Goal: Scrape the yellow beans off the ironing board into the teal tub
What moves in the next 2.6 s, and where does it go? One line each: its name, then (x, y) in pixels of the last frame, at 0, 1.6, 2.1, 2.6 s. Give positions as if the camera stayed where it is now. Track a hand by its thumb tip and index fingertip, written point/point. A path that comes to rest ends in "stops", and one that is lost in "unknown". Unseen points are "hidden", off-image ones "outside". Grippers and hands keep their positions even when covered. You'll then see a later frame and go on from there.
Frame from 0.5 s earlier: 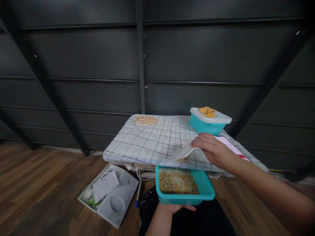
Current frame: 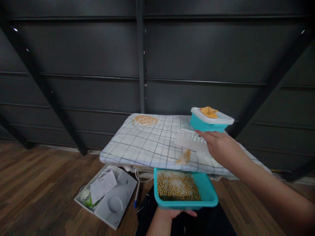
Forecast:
white slotted plastic scraper: (191, 140) (188, 129) (179, 146) (182, 167)
left hand: (170, 185)/(187, 178) (183, 197)/(190, 179) unknown
right hand: (209, 139)/(196, 132) (202, 130)/(191, 123) (206, 154)/(188, 145) (224, 183)/(198, 167)

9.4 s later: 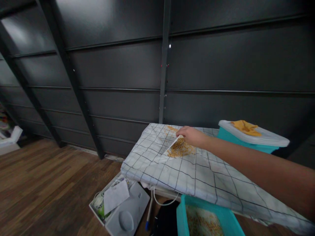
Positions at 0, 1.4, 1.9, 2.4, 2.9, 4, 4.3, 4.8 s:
white slotted plastic scraper: (173, 144) (176, 147) (179, 148) (173, 147) (176, 153) (191, 163) (191, 164) (196, 171)
pile of yellow beans: (181, 149) (179, 154) (178, 158) (178, 157) (181, 158) (194, 170) (194, 170) (199, 176)
right hand: (185, 136)/(175, 138) (192, 142)/(180, 137) (194, 144)/(181, 140) (186, 142)/(175, 139) (191, 147)/(178, 147) (211, 154)/(196, 154) (209, 155)/(195, 155) (216, 161)/(203, 162)

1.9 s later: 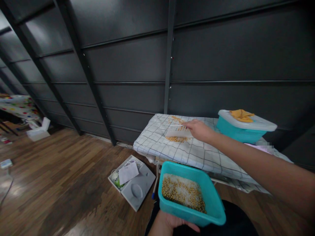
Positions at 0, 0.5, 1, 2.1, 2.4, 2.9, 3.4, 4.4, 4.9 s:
open teal plastic tub: (190, 196) (186, 194) (190, 195) (197, 200) (197, 199) (197, 192) (201, 191) (209, 195) (210, 197)
white slotted plastic scraper: (178, 131) (173, 130) (176, 135) (186, 142) (186, 142) (189, 146) (194, 150) (207, 132) (210, 139)
pile of yellow beans: (177, 138) (176, 138) (179, 139) (188, 146) (189, 146) (191, 149) (196, 153) (201, 152) (201, 153)
left hand: (181, 193)/(196, 186) (174, 188)/(194, 189) (178, 188)/(199, 192) (185, 192)/(207, 197) (183, 191)/(206, 199) (189, 183)/(213, 192) (190, 178)/(218, 192) (199, 186)/(224, 197) (201, 192)/(226, 204)
right hand: (190, 127)/(181, 125) (184, 126)/(175, 124) (187, 130)/(177, 130) (202, 135)/(191, 135) (201, 135)/(190, 135) (204, 139)/(195, 139) (209, 140)/(199, 142) (224, 128)/(215, 126) (222, 134)/(211, 130)

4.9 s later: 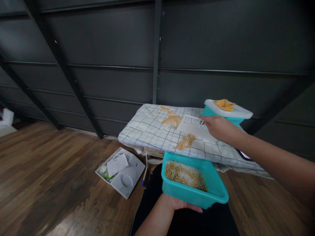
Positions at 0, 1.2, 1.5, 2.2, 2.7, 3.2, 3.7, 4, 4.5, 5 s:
open teal plastic tub: (193, 182) (190, 180) (190, 179) (194, 181) (200, 182) (199, 181) (208, 186) (209, 186) (206, 184) (207, 183)
white slotted plastic scraper: (195, 128) (192, 137) (181, 127) (185, 145) (191, 146) (198, 150) (206, 130) (202, 135) (207, 146) (194, 122)
pile of yellow beans: (186, 142) (186, 147) (186, 146) (189, 149) (196, 149) (198, 148) (200, 148) (200, 148) (204, 154) (175, 117)
left hand: (185, 178)/(206, 185) (180, 172)/(201, 179) (181, 173)/(199, 178) (188, 174)/(209, 182) (193, 172)/(215, 182) (192, 170)/(215, 183) (197, 175)/(219, 186) (201, 180)/(221, 187) (200, 177)/(220, 186) (197, 178)/(218, 185)
right hand: (206, 122)/(197, 119) (206, 132)/(195, 128) (196, 123)/(186, 121) (203, 136)/(191, 137) (209, 137)/(198, 139) (215, 139)/(205, 143) (224, 129)/(211, 126) (219, 135)/(205, 131) (229, 145)/(212, 141) (211, 119)/(202, 118)

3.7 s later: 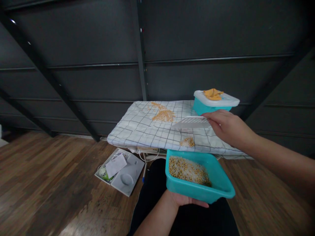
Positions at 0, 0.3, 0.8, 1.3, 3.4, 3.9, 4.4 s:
white slotted plastic scraper: (192, 123) (189, 128) (192, 139) (181, 116) (164, 125) (176, 128) (169, 132)
pile of yellow beans: (187, 142) (187, 142) (190, 147) (162, 113) (171, 129) (175, 132) (181, 127)
right hand: (208, 120)/(197, 118) (205, 126)/(192, 124) (213, 136)/(197, 133) (197, 111)/(189, 111) (181, 117)/(171, 117) (192, 119)/(183, 121) (183, 122)/(173, 126)

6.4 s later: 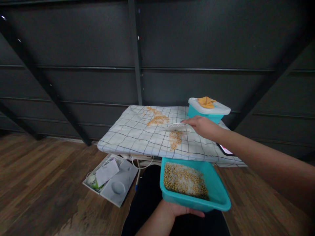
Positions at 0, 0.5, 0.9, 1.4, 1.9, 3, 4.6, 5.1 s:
open teal plastic tub: (193, 186) (192, 187) (192, 188) (189, 185) (187, 182) (187, 180) hidden (190, 185)
white slotted plastic scraper: (176, 127) (177, 134) (178, 140) (178, 142) (179, 148) (184, 156) (177, 145) (184, 163)
pile of yellow beans: (175, 138) (175, 140) (177, 146) (178, 149) (172, 154) (179, 174) hidden (181, 184)
left hand: (182, 181)/(202, 183) (176, 181)/(196, 183) (178, 182)/(196, 183) (175, 179)/(193, 179) (180, 177)/(195, 177) (181, 176)/(197, 179) unknown
right hand: (190, 124)/(179, 124) (195, 130)/(183, 131) (197, 137)/(184, 139) (198, 140)/(186, 142) (201, 147)/(188, 150) (209, 160)/(193, 160) (198, 149)/(182, 144) (207, 166)/(193, 165)

